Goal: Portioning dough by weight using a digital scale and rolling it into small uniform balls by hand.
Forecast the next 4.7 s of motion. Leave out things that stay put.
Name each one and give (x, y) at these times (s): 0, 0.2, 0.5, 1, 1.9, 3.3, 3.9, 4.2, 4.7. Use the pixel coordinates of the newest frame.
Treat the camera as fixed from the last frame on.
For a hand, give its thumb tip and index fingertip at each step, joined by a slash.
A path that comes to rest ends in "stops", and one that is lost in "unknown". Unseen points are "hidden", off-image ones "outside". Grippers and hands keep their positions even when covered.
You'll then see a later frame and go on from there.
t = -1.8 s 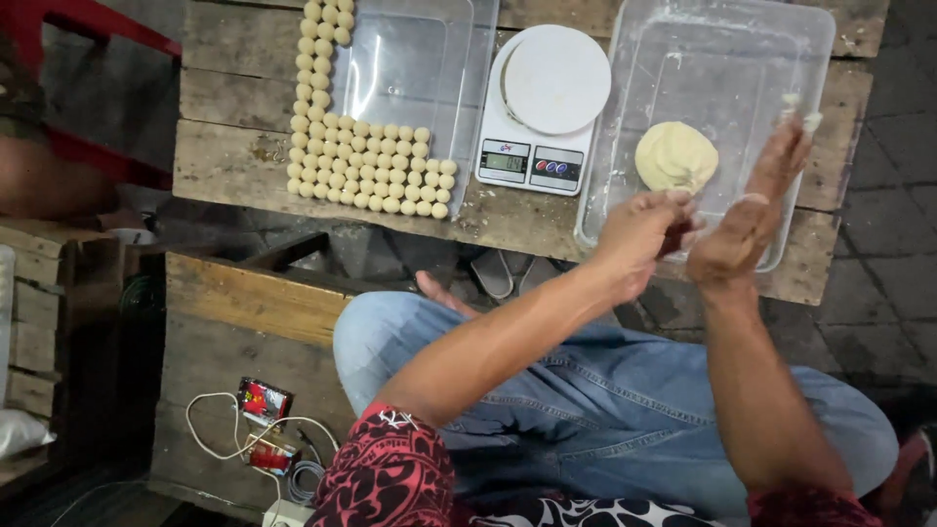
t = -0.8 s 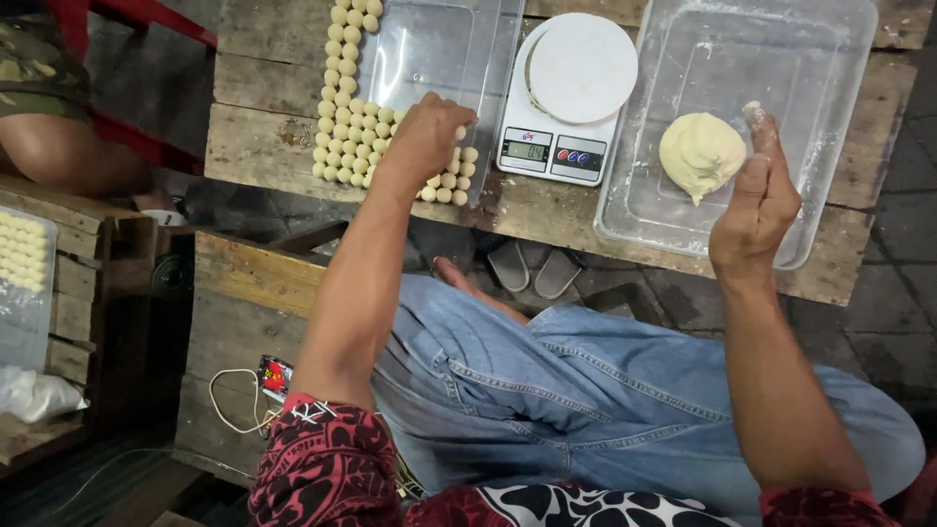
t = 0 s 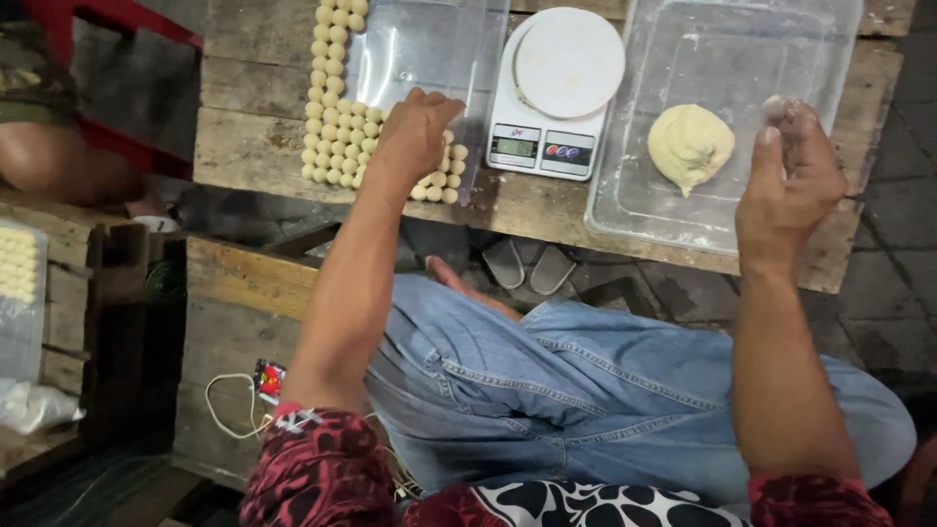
small dough ball: hidden hidden hidden (711, 158) (759, 121) (569, 64) (553, 69) (553, 69) (583, 74)
left hand: (427, 133)/(460, 112) (523, 156)/(534, 109) (651, 259)/(673, 214) (658, 255)/(676, 225) (661, 259)/(677, 218) (559, 70)/(558, 30) (703, 154)/(715, 133) (694, 153)/(705, 146) (582, 82)/(576, 48)
right hand: (772, 130)/(786, 106) (790, 137)/(793, 126) (705, 162)/(732, 130) (696, 162)/(709, 147) (758, 141)/(774, 113) (773, 132)/(770, 114) (762, 153)/(757, 118) (752, 149)/(751, 117) (748, 137)/(748, 120)

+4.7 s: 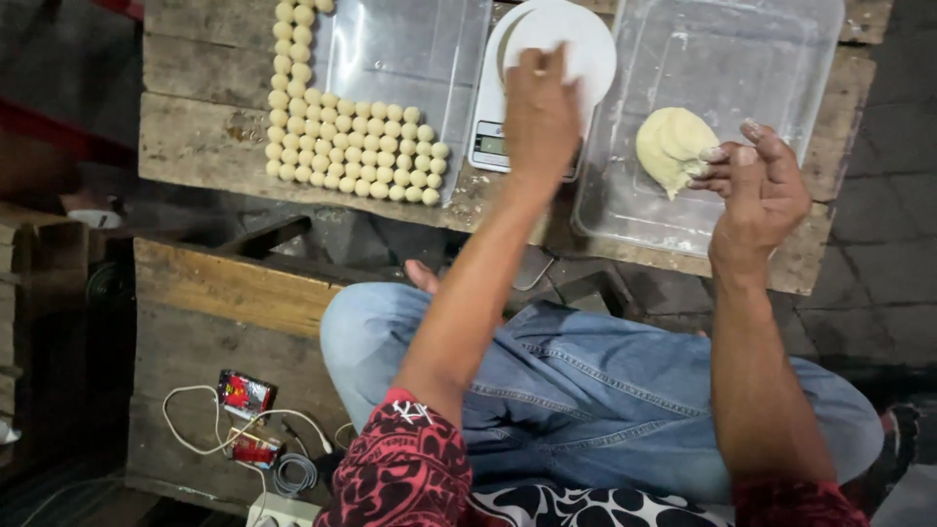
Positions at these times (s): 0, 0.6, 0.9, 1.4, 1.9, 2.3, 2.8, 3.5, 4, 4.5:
small dough ball: (575, 74) (616, 83) (707, 143) (708, 145) (713, 146) (721, 144) (705, 153) (662, 159) hidden hidden
left hand: (573, 82)/(568, 45) (601, 93)/(602, 80) (696, 153)/(698, 140) (703, 156)/(703, 131) (700, 151)/(714, 143) (708, 155)/(712, 127) (704, 160)/(704, 131) (665, 121)/(684, 108) (661, 279)/(688, 194) (767, 202)/(800, 127)
right hand: (744, 149)/(743, 130) (711, 153)/(719, 134) (710, 153)/(725, 135) (707, 158)/(719, 143) (711, 155)/(718, 150) (724, 156)/(731, 148) (706, 163)/(714, 157) (675, 180)/(688, 156) (716, 235)/(755, 150) (726, 251)/(775, 160)

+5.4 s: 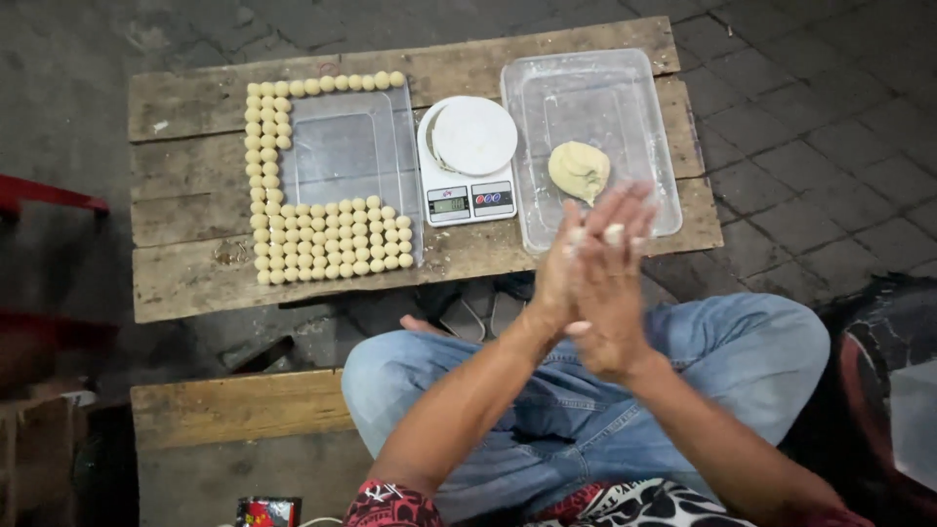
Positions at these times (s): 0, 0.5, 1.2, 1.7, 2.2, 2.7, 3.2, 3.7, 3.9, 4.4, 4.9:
small dough ball: hidden hidden (500, 179) (401, 193) (405, 207) (404, 210) hidden hidden hidden (405, 209) (405, 209)
left hand: (601, 207)/(634, 192) (581, 189)/(607, 172) (515, 187)/(516, 165) (397, 199)/(410, 193) (409, 210)/(403, 201) (402, 205)/(403, 198) (421, 223)/(402, 200) (405, 201)/(395, 192) (432, 196)/(412, 180) (586, 264)/(588, 234) (586, 248)/(591, 234)
right hand: (575, 321)/(574, 245) (577, 258)/(578, 175) (648, 217)/(658, 184) (657, 210)/(654, 201) (656, 207)/(653, 201) (655, 207)/(652, 201) (653, 207)/(651, 204) (655, 207)/(653, 201) (647, 210)/(649, 200) (585, 175)/(594, 157) (598, 189)/(602, 179)

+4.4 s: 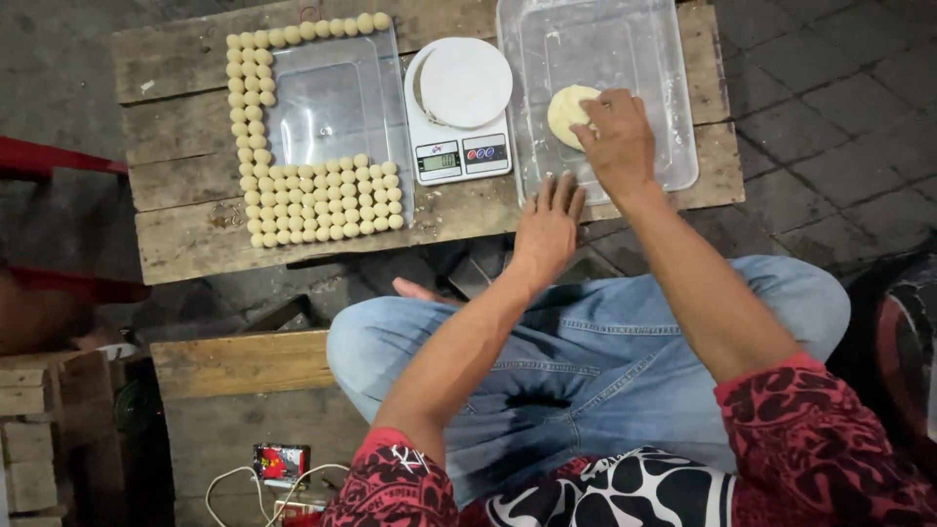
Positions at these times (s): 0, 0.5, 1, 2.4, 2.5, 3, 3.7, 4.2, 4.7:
small dough ball: hidden (601, 140) (603, 166) (586, 155) (590, 160) (588, 162) hidden hidden hidden
left hand: (579, 223)/(582, 190) (581, 205)/(587, 190) (578, 204)/(588, 188) (585, 160)/(579, 143) (592, 165)/(586, 147) (589, 175)/(576, 151) (492, 105)/(482, 92) (481, 101)/(461, 70) (499, 97)/(490, 69)
right hand: (577, 125)/(586, 103) (593, 140)/(596, 128) (598, 168)/(606, 154) (595, 169)/(602, 157) (602, 167)/(608, 156) (597, 167)/(606, 158) (604, 158)/(609, 155) (600, 155)/(604, 150) (602, 151)/(605, 150)

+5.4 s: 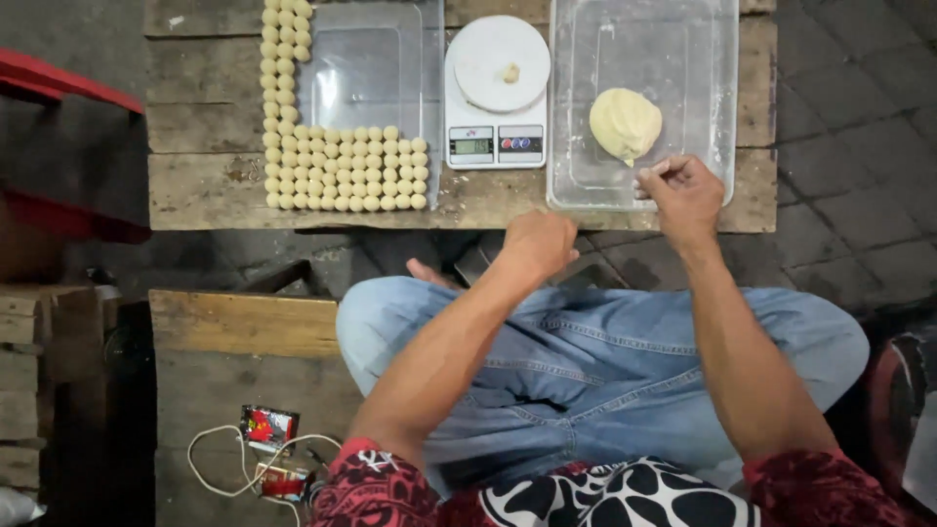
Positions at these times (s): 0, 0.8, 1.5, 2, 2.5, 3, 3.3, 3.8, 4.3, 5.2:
small dough ball: (509, 73) (514, 69) hidden hidden hidden hidden hidden hidden hidden (395, 96)
left hand: (575, 254)/(562, 245) (576, 243)/(569, 232) (549, 135)/(568, 121) (514, 233)/(541, 162) (554, 175)/(603, 131) (524, 154)/(574, 109) (576, 265)/(573, 204) (542, 215)/(554, 139) (546, 170)/(580, 128) (404, 98)/(408, 91)
right hand: (648, 170)/(658, 167) (506, 72)/(513, 64) (543, 177)/(559, 148) (537, 201)/(540, 107) (535, 208)/(556, 110) (508, 261)/(510, 178) (522, 243)/(522, 161) (539, 215)/(547, 135) (557, 184)/(580, 108) (692, 166)/(691, 143)

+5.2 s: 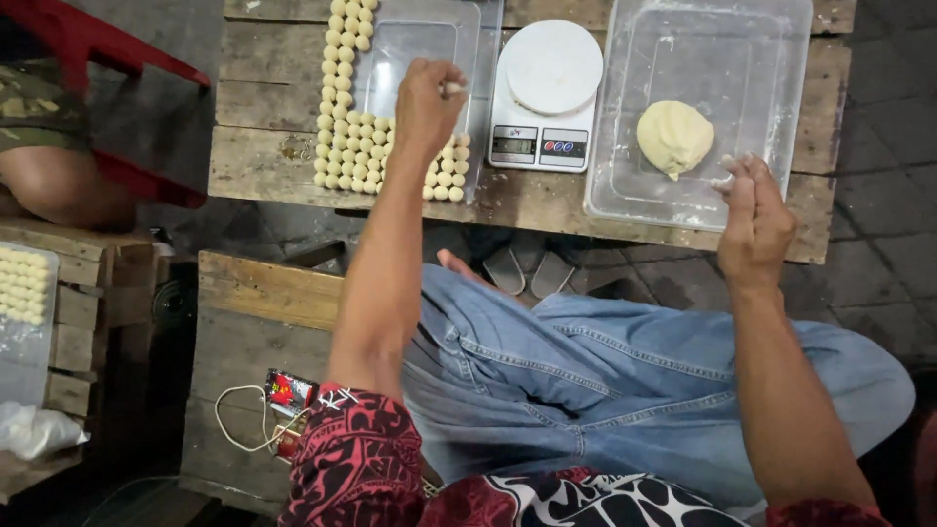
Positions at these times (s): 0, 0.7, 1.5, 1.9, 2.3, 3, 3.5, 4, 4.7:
small dough ball: (451, 88) (456, 128) stops
left hand: (460, 91)/(464, 84) (427, 127)/(456, 126) (422, 123)/(453, 111) (421, 126)/(453, 111) (570, 163)/(577, 131) (661, 218)/(680, 192) (657, 221)/(675, 194) (661, 204)/(662, 175) (672, 161)/(669, 148)
right hand: (744, 182)/(745, 159) (743, 175)/(734, 157) (745, 172)/(738, 156) (741, 171)/(739, 156) (712, 173)/(730, 155) (684, 163)/(697, 152) (699, 169)/(713, 162) (736, 168)/(728, 152) (738, 162)/(711, 168)

